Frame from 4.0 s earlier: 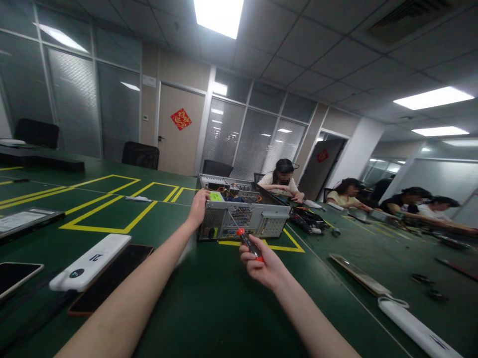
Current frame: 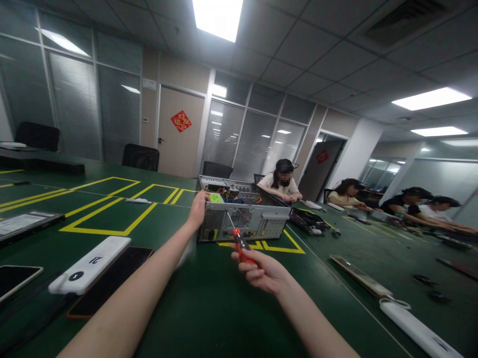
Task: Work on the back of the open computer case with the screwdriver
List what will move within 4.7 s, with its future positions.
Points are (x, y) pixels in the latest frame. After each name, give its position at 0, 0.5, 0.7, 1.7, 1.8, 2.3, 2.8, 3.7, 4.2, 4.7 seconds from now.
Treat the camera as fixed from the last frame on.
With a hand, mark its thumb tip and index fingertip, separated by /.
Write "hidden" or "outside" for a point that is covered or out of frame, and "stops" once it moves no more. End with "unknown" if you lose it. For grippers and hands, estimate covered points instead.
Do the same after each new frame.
red and black screwdriver: (238, 239) (231, 240) (240, 236) (240, 238) (240, 240) (247, 230) stops
right hand: (241, 248)/(235, 246) (240, 254)/(229, 245) (244, 241)/(235, 246) (239, 246)/(238, 252) (235, 249)/(238, 253) (250, 238)/(253, 229) (251, 249)/(240, 242) (255, 239)/(256, 221) (249, 240)/(246, 236) (248, 242)/(247, 235)

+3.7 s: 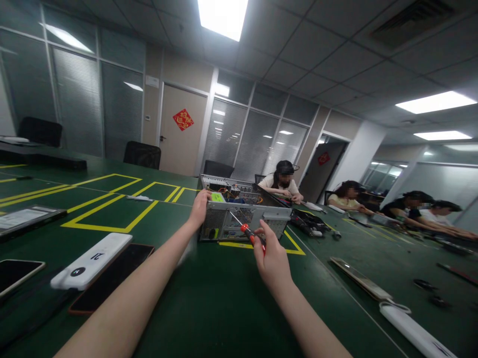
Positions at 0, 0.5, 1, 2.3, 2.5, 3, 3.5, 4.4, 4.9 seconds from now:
red and black screwdriver: (248, 232) (246, 232) (246, 232) (242, 237) (239, 236) (243, 234) stops
right hand: (256, 240)/(257, 221) (251, 240)/(247, 237) (249, 242)/(248, 235) (247, 238)/(240, 247) (247, 240)/(237, 242) (249, 238)/(243, 243) (249, 240)/(249, 246) stops

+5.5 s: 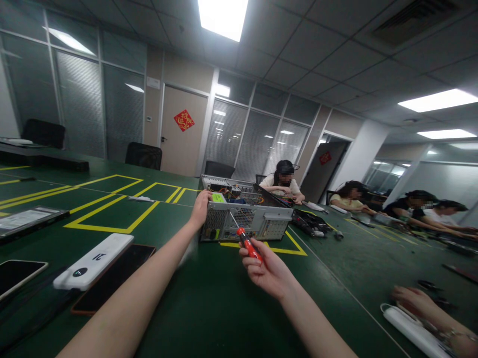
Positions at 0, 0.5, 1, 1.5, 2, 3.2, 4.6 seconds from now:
right hand: (250, 239)/(246, 242) (250, 238)/(243, 239) (245, 250)/(238, 239) (246, 245)/(245, 233) (250, 249)/(244, 239) (257, 241)/(260, 221) (250, 245)/(254, 224)

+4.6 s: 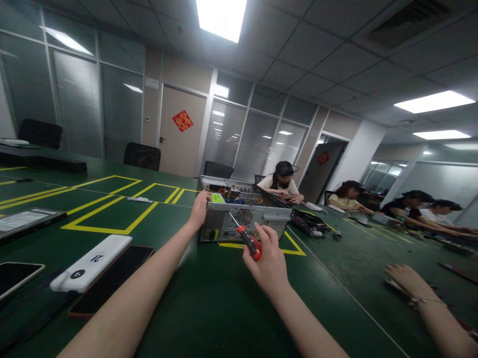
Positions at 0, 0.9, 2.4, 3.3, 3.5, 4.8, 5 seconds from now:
red and black screwdriver: (244, 235) (247, 232) (234, 239) (239, 240) stops
right hand: (249, 245)/(253, 224) (251, 244)/(248, 237) (240, 243)/(230, 248) (241, 246)/(237, 252) (244, 243)/(234, 248) (246, 241)/(241, 246) (245, 242)/(236, 245)

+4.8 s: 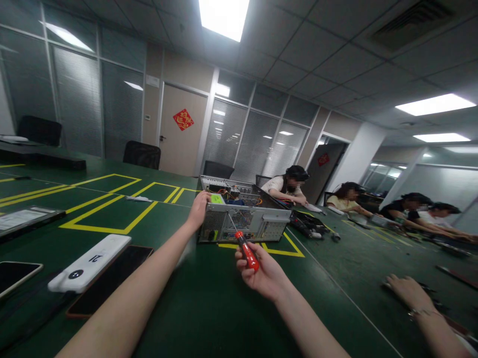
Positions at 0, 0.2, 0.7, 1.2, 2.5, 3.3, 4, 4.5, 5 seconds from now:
red and black screwdriver: (242, 241) (239, 243) (244, 240) (241, 242) (243, 238) (244, 232) (247, 233) stops
right hand: (245, 243)/(240, 248) (244, 244)/(234, 247) (248, 242)/(245, 248) (245, 244)/(241, 250) (244, 244)/(243, 249) (245, 250)/(240, 242) (256, 244)/(257, 223) (256, 243)/(262, 220) (257, 243)/(265, 220)

